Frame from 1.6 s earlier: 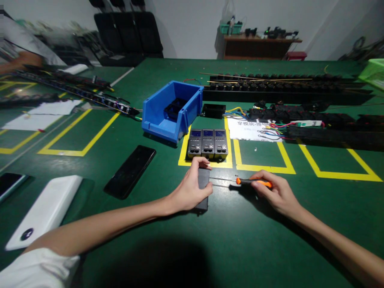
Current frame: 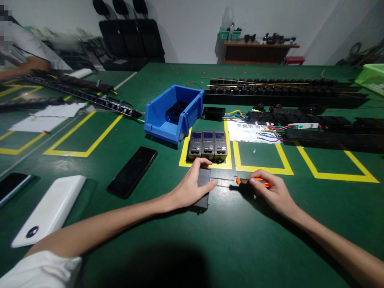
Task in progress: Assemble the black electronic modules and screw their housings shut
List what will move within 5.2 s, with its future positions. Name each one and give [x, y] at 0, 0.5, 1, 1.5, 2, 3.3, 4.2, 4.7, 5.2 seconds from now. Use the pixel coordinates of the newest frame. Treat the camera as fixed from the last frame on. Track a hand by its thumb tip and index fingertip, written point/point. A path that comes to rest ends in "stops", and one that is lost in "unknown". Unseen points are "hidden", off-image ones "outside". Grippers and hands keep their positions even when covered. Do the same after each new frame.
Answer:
black electronic module: [203, 186] [200, 189] [198, 178] [200, 184] [205, 177] [201, 180] stops
orange and black screwdriver: [245, 182] [245, 181] [252, 175] [252, 174] [252, 177] [247, 180] stops
left hand: [214, 180]/[212, 165] [194, 221]/[205, 176] [179, 158]/[199, 168] [209, 175]/[211, 180] [219, 182]/[209, 159] [213, 181]/[202, 163] stops
right hand: [250, 180]/[249, 183] [250, 180]/[248, 183] [259, 173]/[257, 178] [260, 173]/[258, 178] [260, 176]/[257, 179] [253, 183]/[252, 177] [251, 185]/[251, 179] [252, 186]/[250, 180] [254, 184]/[254, 176]

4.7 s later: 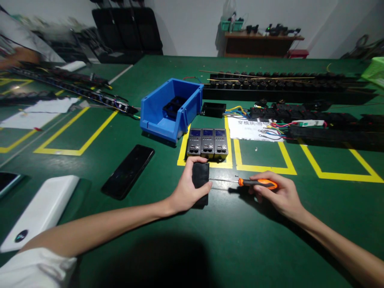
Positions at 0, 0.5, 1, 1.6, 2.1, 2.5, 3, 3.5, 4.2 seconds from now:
right hand: [254, 187]/[252, 182] [256, 186]/[257, 177] [255, 184]/[253, 181] [258, 183]/[258, 175] [258, 180]/[256, 177] [259, 179]/[253, 179] [257, 182]/[254, 179] [257, 182]/[252, 182] [257, 182]/[253, 183]

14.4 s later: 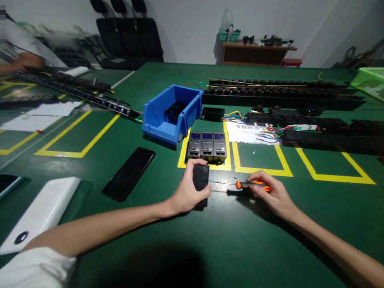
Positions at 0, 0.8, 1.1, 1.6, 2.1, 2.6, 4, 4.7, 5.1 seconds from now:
orange and black screwdriver: [245, 186] [244, 184] [243, 183] [244, 183] [243, 184] [243, 185] [243, 186] [235, 188] [223, 190]
left hand: [209, 185]/[206, 165] [209, 185]/[206, 165] [210, 185]/[206, 165] [210, 185]/[206, 165] [209, 185]/[205, 165] [209, 185]/[205, 165] [209, 186]/[206, 165] [211, 191]/[206, 165] [211, 204]/[205, 179]
right hand: [251, 186]/[249, 184] [252, 183]/[250, 187] [250, 186]/[248, 183] [250, 186]/[248, 183] [249, 184]/[246, 186] [250, 191]/[246, 184] [246, 189]/[244, 187] [243, 195]/[240, 189] [232, 205]/[225, 193]

